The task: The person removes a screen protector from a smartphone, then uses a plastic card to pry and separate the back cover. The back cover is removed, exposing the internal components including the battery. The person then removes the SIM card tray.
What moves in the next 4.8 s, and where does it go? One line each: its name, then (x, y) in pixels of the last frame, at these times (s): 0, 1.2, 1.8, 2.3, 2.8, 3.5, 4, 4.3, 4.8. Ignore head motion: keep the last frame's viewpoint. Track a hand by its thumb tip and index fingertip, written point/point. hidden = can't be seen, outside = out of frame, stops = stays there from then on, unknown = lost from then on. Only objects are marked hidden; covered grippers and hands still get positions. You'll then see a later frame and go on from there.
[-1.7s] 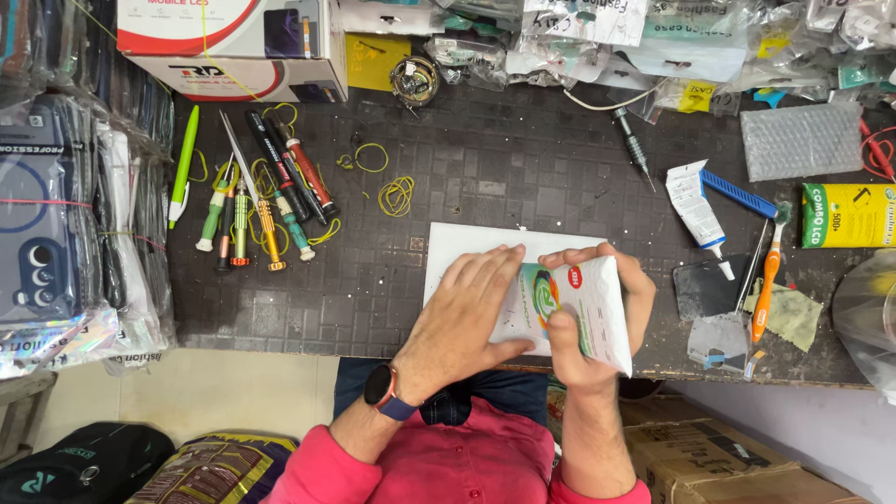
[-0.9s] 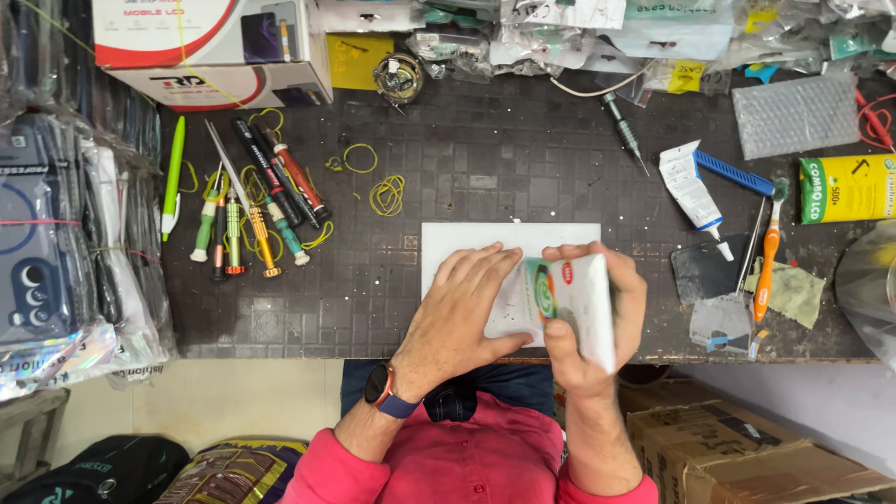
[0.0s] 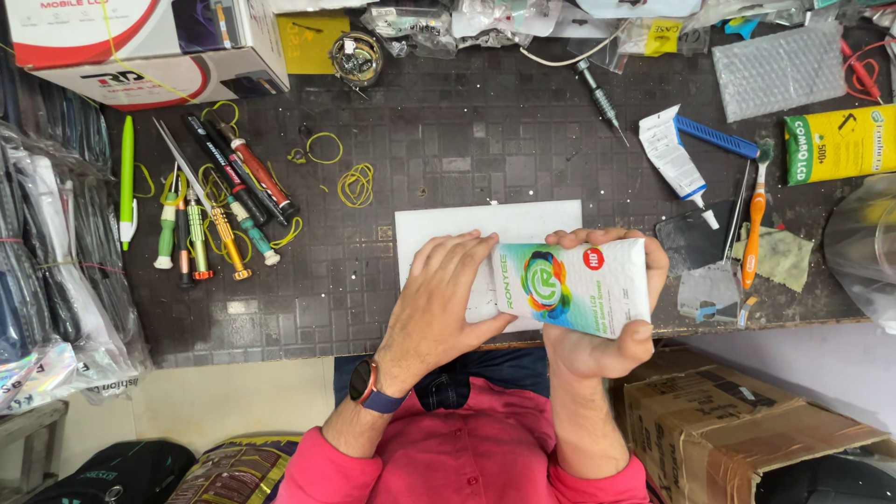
peach smartphone: hidden (472, 267) (475, 266) (513, 270) (516, 266) (512, 267) (509, 262) (499, 281) (545, 280)
white Ronyee packaging sleeve: (560, 284) (563, 261) (562, 264) (645, 276) (708, 249) (543, 142) (501, 109) stops
left hand: (510, 315)/(492, 235) (481, 285)/(468, 233) (472, 273)/(469, 256) (453, 262)/(451, 250) (452, 262)/(444, 250) (453, 266)/(444, 250) (449, 261)/(444, 249) (425, 259)/(441, 246) (414, 257)/(430, 240)
right hand: (645, 324)/(630, 242) (645, 252)/(647, 260) (633, 258)/(634, 263) (716, 279)/(713, 278) (784, 298)/(778, 277) (645, 197)/(633, 179) (517, 310)/(540, 217) (518, 310)/(531, 242) (550, 296)/(515, 270)

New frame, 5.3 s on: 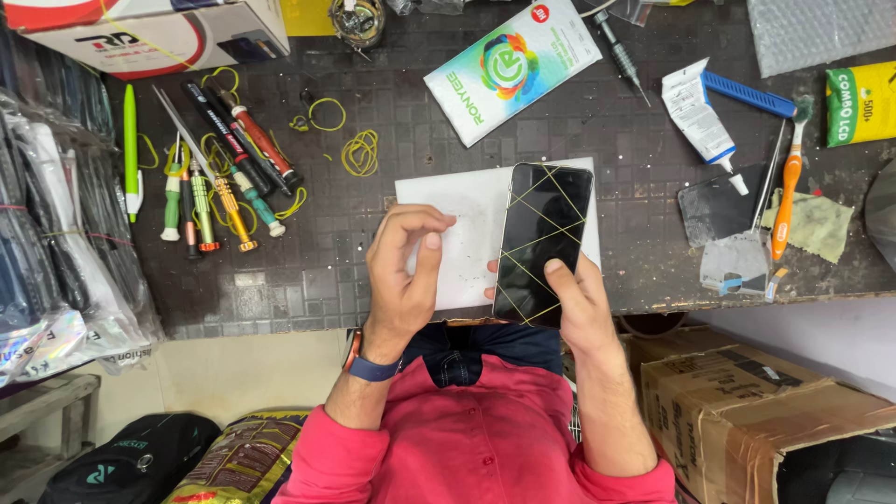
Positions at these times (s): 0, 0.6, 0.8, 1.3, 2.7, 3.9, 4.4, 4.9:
peach smartphone: (542, 244) (535, 275) (528, 270) (473, 229) (498, 253) (508, 255) (507, 254) (499, 249)
yellow rubber band: (539, 248) (535, 257) (528, 257) (478, 249) (498, 264) (501, 274) (498, 280) (494, 285)
yellow rubber band: (545, 231) (524, 227) (514, 224) (470, 223) (498, 251) (505, 256) (504, 259) (496, 249)
left hand: (436, 232)/(440, 225) (534, 279)/(538, 220) (529, 261)/(558, 250) (452, 202)/(506, 203) (450, 208)/(527, 222) (467, 213)/(535, 225) (472, 219)/(537, 234) (456, 204)/(527, 222)
right hand: (551, 259)/(520, 242) (550, 298)/(531, 286) (561, 296)/(532, 269) (515, 292)/(515, 274) (577, 235)/(576, 222) (518, 196)/(508, 194) (517, 197)/(494, 193) (504, 197)/(488, 171)

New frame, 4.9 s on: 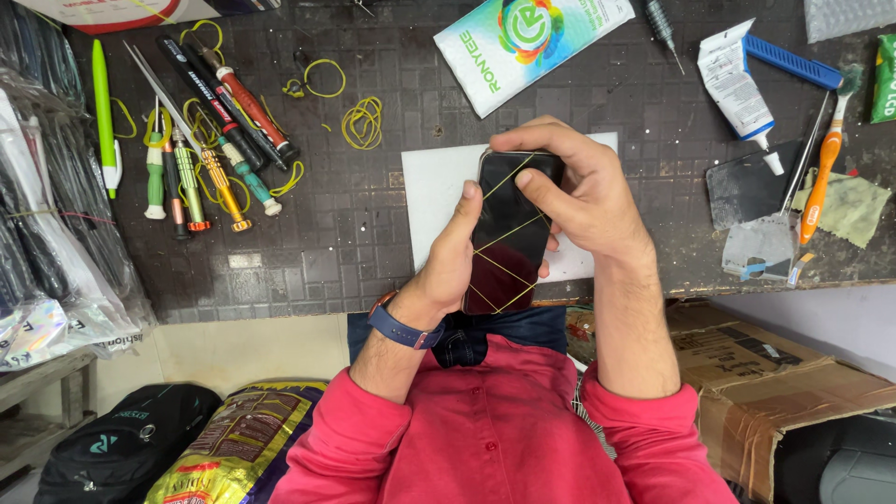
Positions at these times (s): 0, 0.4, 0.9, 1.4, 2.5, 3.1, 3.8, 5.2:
peach smartphone: (511, 232) (505, 228) (473, 209) (468, 210) (485, 205) (474, 212) (493, 188) (516, 237)
yellow rubber band: (504, 270) (502, 267) (490, 251) (489, 251) (535, 273) (631, 240) (283, 158) hidden
yellow rubber band: (508, 232) (504, 229) (477, 205) (472, 204) (489, 199) (478, 205) (506, 202) (536, 206)
left hand: (465, 182)/(542, 202) (449, 177)/(532, 185) (403, 173)/(504, 149) (397, 175)/(496, 147) (438, 189)/(506, 143) (434, 186)/(502, 152) (448, 195)/(518, 182) (477, 183)/(557, 194)
right hand: (519, 176)/(502, 146) (541, 196)/(548, 169) (515, 285)/(540, 253) (534, 270)/(525, 251) (550, 265)/(547, 253) (633, 231)/(632, 235) (319, 159)/(300, 120) (565, 187)/(580, 169)

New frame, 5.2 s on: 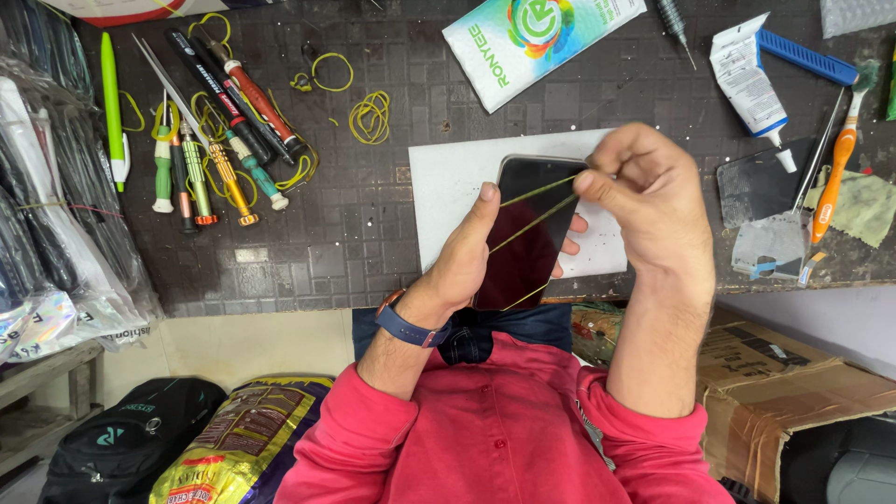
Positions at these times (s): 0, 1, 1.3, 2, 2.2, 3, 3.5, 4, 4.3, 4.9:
peach smartphone: (525, 234) (488, 204) (487, 204) (483, 204) (481, 206) (488, 211) (483, 208) (483, 263) (502, 185) (479, 235)
yellow rubber band: (546, 203) (530, 266) (535, 260) (543, 260) (536, 273) (534, 277) (610, 246) hidden hidden hidden
left hand: (487, 180)/(567, 191) (419, 163)/(517, 144) (420, 164)/(516, 143) (415, 172)/(507, 147) (413, 172)/(508, 149) (424, 175)/(513, 153) (418, 174)/(504, 148) (432, 186)/(470, 156) (431, 192)/(482, 165) (424, 174)/(482, 218)
right hand: (575, 184)/(591, 165) (532, 272)/(534, 243) (522, 272)/(517, 256) (537, 267)/(525, 253) (540, 260)/(530, 260) (550, 246)/(542, 252) (619, 240)/(603, 244) (434, 133)/(444, 127) (357, 103)/(346, 94) (490, 309)/(518, 274)

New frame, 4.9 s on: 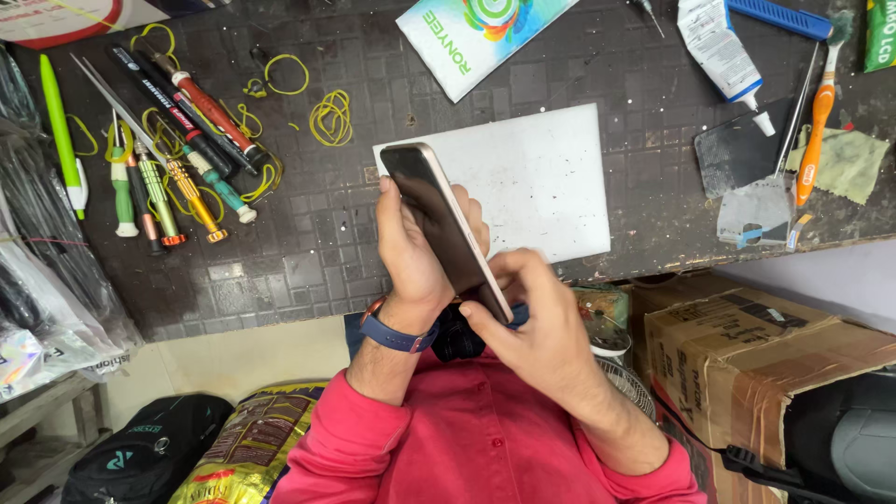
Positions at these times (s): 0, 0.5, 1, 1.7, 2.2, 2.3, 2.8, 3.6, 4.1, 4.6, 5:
peach smartphone: (447, 232) (452, 230) (447, 233) (446, 235) (449, 246) (453, 248) (441, 236) (442, 239) (442, 240) (445, 243) (454, 249)
black and orange plastic card: (736, 153) (736, 153) (736, 153) (736, 153) (736, 153) (736, 153) (736, 153) (692, 175) (722, 151) (805, 175) (658, 286)
left hand: (384, 175)/(447, 214) (369, 176)/(467, 132) (371, 178)/(480, 142) (363, 189)/(482, 155) (396, 205)/(494, 158) (410, 211)/(498, 157) (390, 186)/(449, 140) (395, 185)/(452, 147) (394, 187)/(453, 148) (402, 195)/(473, 173) (423, 212)/(479, 176)
right hand: (467, 306)/(491, 268) (470, 297)/(492, 293) (480, 331)/(484, 289) (478, 323)/(484, 280) (483, 294)/(496, 258) (491, 272)/(501, 241) (544, 237)/(569, 198) (617, 213)/(674, 175) (683, 221)/(721, 202) (790, 254)/(810, 229) (531, 271)/(567, 251)

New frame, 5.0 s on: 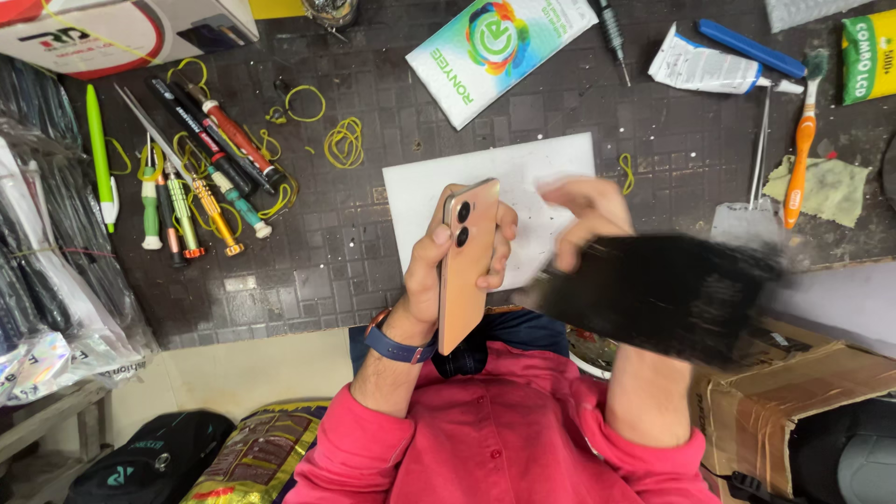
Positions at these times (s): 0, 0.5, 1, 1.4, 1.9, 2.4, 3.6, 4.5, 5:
peach smartphone: (466, 265) (473, 270) (531, 212) (504, 208) (399, 199) (421, 204) (432, 208) (447, 209) (462, 220)
black and orange plastic card: (658, 297) (640, 147) (681, 168) (676, 221) (647, 243) (629, 234) (632, 240) (631, 222) (634, 206)
left hand: (439, 229)/(490, 198) (427, 190)/(522, 206) (450, 205)/(524, 204) (486, 228)/(496, 215) (437, 206)/(426, 189) (475, 214)/(457, 199) (484, 219)/(463, 198) (469, 210)/(455, 180) (484, 217)/(477, 184)
right hand: (539, 285)/(573, 267) (510, 229)/(534, 209) (611, 186)/(594, 169) (600, 219)/(587, 193) (543, 258)/(535, 251) (542, 256)/(537, 250) (531, 259)/(543, 245) (521, 249)/(532, 238) (525, 241)/(537, 230)

